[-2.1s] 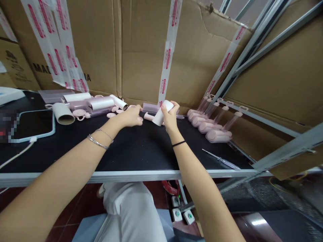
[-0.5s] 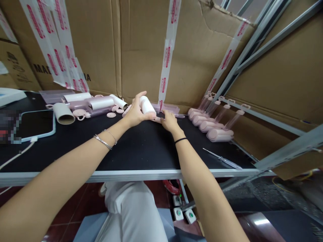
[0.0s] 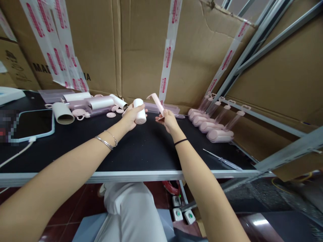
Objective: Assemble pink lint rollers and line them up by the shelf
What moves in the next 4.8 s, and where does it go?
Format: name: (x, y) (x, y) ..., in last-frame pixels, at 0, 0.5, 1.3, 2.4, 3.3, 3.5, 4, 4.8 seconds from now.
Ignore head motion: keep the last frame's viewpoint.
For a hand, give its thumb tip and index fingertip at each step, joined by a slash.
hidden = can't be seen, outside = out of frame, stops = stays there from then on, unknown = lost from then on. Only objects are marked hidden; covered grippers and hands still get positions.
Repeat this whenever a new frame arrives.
white adhesive roll: (140, 112) (135, 108) (129, 103) (149, 118) (152, 116) (153, 114) (153, 116) (149, 115)
pink roller bracket: (158, 104) (147, 107) (144, 105) (153, 127) (154, 127) (153, 126) (154, 110) (150, 119)
translucent pink handle with heart loop: (178, 116) (178, 116) (178, 116) (178, 116) (178, 116) (178, 116) (178, 116) (170, 115)
right hand: (164, 111)/(161, 113) (149, 110)/(148, 115) (142, 114)/(145, 118) (155, 109)/(152, 111) (160, 105)/(157, 110) (159, 104)/(156, 108) (163, 105)/(154, 104) (174, 118)/(173, 114)

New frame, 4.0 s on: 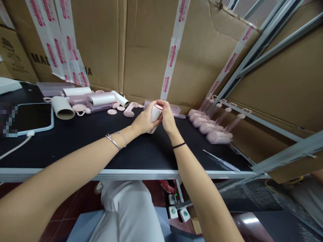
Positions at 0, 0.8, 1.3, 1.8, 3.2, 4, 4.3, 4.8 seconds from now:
white adhesive roll: (155, 115) (148, 112) (140, 111) (141, 111) (160, 113) (178, 107) (177, 109) (163, 112)
pink roller bracket: (159, 109) (153, 117) (148, 110) (149, 111) (166, 114) (184, 111) (183, 112) (171, 113)
translucent pink handle with heart loop: (179, 116) (172, 115) (166, 105) (166, 109) (175, 116) (193, 117) (193, 119) (186, 116)
translucent pink roller cover: (147, 105) (147, 105) (147, 105) (147, 105) (147, 105) (160, 107) (158, 108) (160, 111)
left hand: (162, 121)/(157, 102) (157, 116)/(150, 102) (146, 102)/(143, 101) (149, 103)/(145, 100) (136, 114)/(133, 112) (155, 114)/(152, 101) (157, 107)/(148, 101) (153, 110)/(151, 104)
right hand: (167, 104)/(157, 102) (175, 117)/(174, 113) (172, 96)/(173, 102) (172, 101)/(174, 107) (180, 110)/(174, 114) (194, 111)/(187, 112) (192, 113)/(187, 114) (178, 109)/(175, 112)

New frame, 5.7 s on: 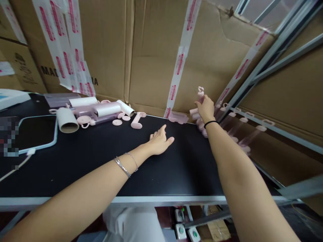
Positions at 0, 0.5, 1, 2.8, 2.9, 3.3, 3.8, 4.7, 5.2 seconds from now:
white adhesive roll: (195, 114) (188, 119) (191, 121) stops
pink roller bracket: (196, 111) (189, 116) (192, 117) stops
translucent pink handle with heart loop: (200, 99) (198, 107) (199, 106) (199, 109) stops
translucent pink roller cover: (195, 117) (187, 121) (190, 123) (193, 124) stops
translucent pink roller cover: (178, 118) (178, 118) (178, 118) (178, 118) (178, 118) (178, 118) (164, 115) (168, 137) (168, 137)
round pink end cap: hidden (178, 122) (178, 122) hidden hidden hidden hidden (165, 120) (170, 121)
white adhesive roll: (126, 108) (126, 108) (126, 108) (126, 108) (126, 108) (126, 108) (126, 108) (120, 102) (135, 99)
left hand: (172, 138)/(164, 126) (173, 139)/(165, 127) (172, 140)/(166, 128) (173, 140)/(167, 128) (173, 140)/(167, 128) (173, 140)/(168, 129) (171, 140)/(166, 128) (135, 111)/(134, 109) (135, 96)/(138, 94)
right hand: (196, 103)/(199, 100) (192, 108)/(196, 108) (194, 107)/(198, 106) (176, 122)/(177, 122) (175, 123)/(176, 124) (177, 126)/(178, 127) (169, 120)/(169, 117) (171, 125)/(168, 117) (171, 120)/(172, 116)

